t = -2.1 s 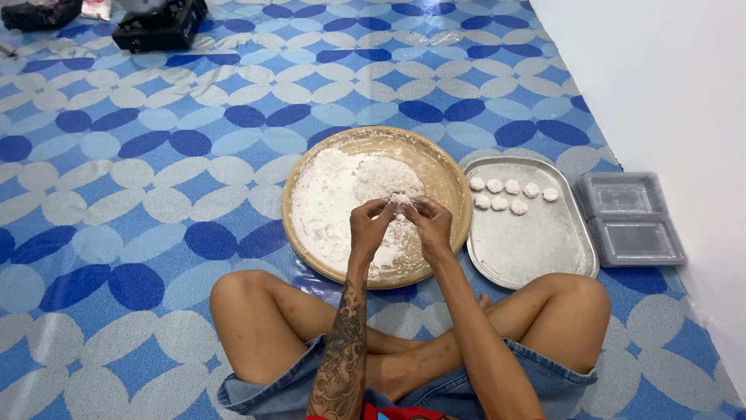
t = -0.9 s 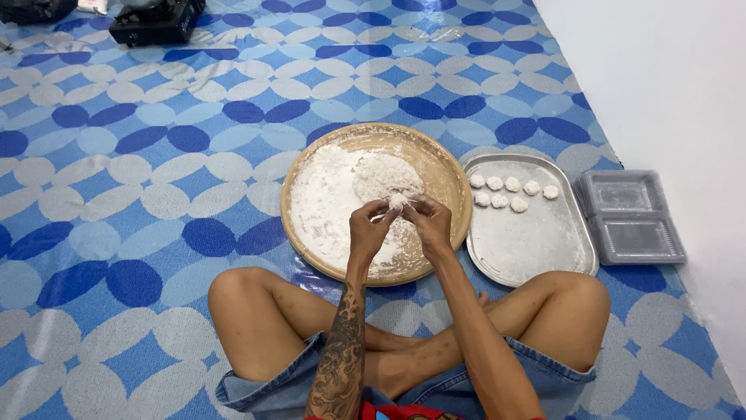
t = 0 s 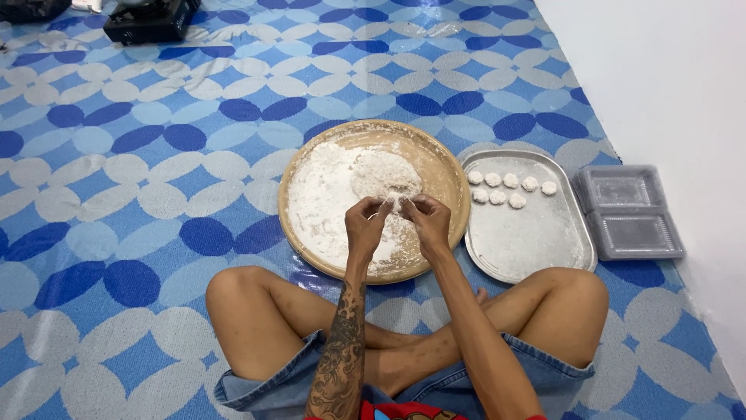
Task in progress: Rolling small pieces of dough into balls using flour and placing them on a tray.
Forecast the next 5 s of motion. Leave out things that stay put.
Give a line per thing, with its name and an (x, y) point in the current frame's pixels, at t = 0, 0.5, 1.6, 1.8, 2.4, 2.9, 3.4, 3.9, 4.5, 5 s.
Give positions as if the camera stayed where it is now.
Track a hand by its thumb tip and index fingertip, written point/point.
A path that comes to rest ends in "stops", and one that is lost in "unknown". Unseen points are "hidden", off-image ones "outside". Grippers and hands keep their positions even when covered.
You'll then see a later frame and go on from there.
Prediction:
small floured dough ball: (395, 198) (394, 198) (459, 184) (493, 180) (534, 206) stops
left hand: (392, 203)/(387, 201) (390, 201)/(383, 192) (454, 187)/(450, 180) (488, 186)/(483, 178) (514, 204)/(516, 194) (497, 202)/(501, 195) (384, 199)/(379, 185) (368, 198)/(354, 180) (357, 199)/(352, 197) (356, 199)/(341, 174)
right hand: (401, 199)/(406, 197) (400, 199)/(404, 195) (458, 188)/(463, 183) (497, 186)/(503, 181) (534, 211)/(538, 204) (540, 206)/(544, 199) (437, 206)/(439, 196) (391, 189)/(393, 177) (367, 204)/(361, 184) (367, 206)/(360, 185)

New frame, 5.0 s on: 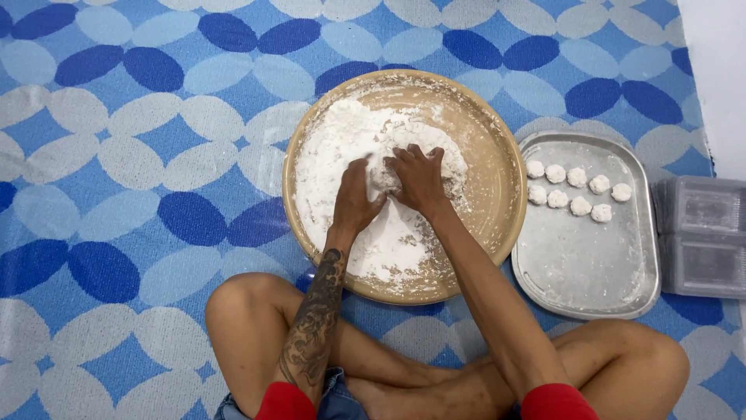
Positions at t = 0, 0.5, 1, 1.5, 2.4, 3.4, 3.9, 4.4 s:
small floured dough ball: (380, 180) (388, 180) (373, 188) (377, 182) (383, 179) (383, 190) (382, 208) (388, 220)
left hand: (386, 190)/(369, 155) (383, 188)/(383, 171) (371, 197)/(361, 187) (391, 186)/(366, 181) (390, 185)/(384, 186) (370, 214)/(370, 187) (376, 215)/(378, 202) (349, 205)/(345, 193)
right hand: (394, 192)/(390, 165) (394, 193)/(390, 166) (393, 191)/(390, 165) (394, 187)/(391, 168) (396, 187)/(392, 169) (380, 198)/(382, 172) (384, 209)/(387, 201) (386, 228)/(385, 220)

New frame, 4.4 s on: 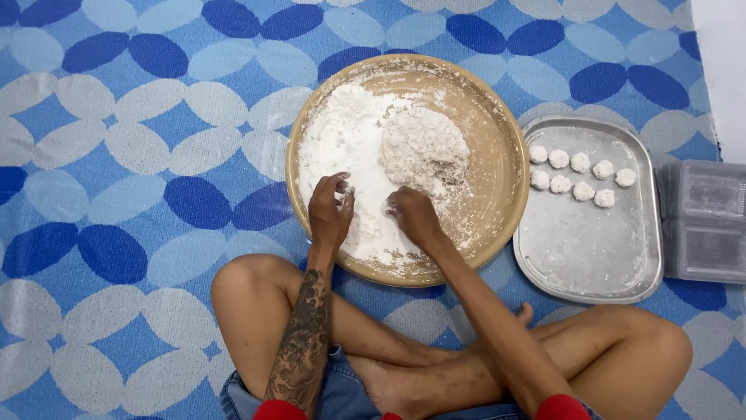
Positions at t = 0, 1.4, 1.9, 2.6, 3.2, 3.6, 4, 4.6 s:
small floured dough ball: (389, 207) (386, 207) (394, 213) (400, 207) (399, 202) (395, 207) (392, 204) (411, 191)
left hand: (350, 190)/(346, 178) (355, 199)/(357, 183) (360, 201)/(362, 187) (364, 201)/(366, 187) (366, 202)/(369, 190) (367, 203)/(371, 191) (366, 203)/(370, 191) (409, 198)/(403, 192)
right hand: (388, 214)/(387, 207) (387, 219)/(388, 209) (389, 225)/(394, 220) (393, 216)/(399, 207) (399, 209)/(400, 198) (394, 217)/(392, 209) (387, 215)/(389, 206) (411, 203)/(421, 187)

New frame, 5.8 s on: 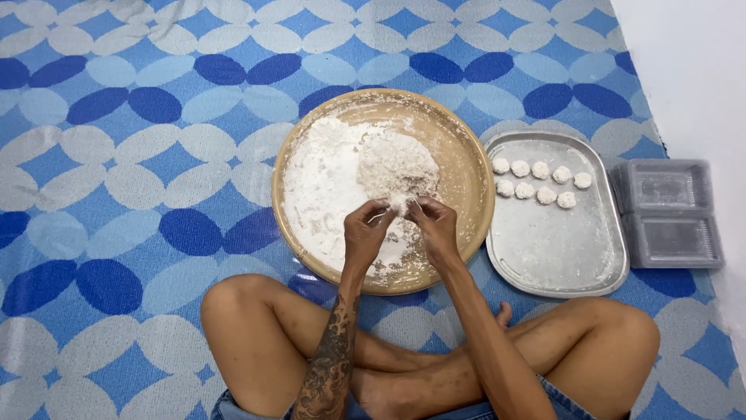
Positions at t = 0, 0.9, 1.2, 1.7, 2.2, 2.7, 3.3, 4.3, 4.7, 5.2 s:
left hand: (399, 211)/(393, 204) (394, 204)/(390, 198) (396, 206)/(394, 199) (396, 205)/(391, 196) (397, 205)/(379, 189) (388, 196)/(387, 189) (398, 199)/(394, 197) stops

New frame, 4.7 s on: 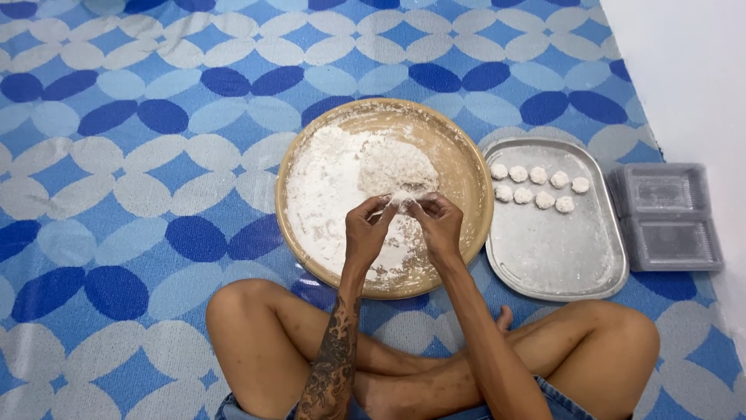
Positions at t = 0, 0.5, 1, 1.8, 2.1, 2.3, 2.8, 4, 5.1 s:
left hand: (400, 205)/(396, 200) (397, 204)/(392, 198) (398, 206)/(390, 193) (402, 204)/(394, 196) (400, 203)/(395, 191) (397, 207)/(387, 183) (400, 204)/(393, 191) (399, 209)/(393, 194) (409, 208)/(402, 195)

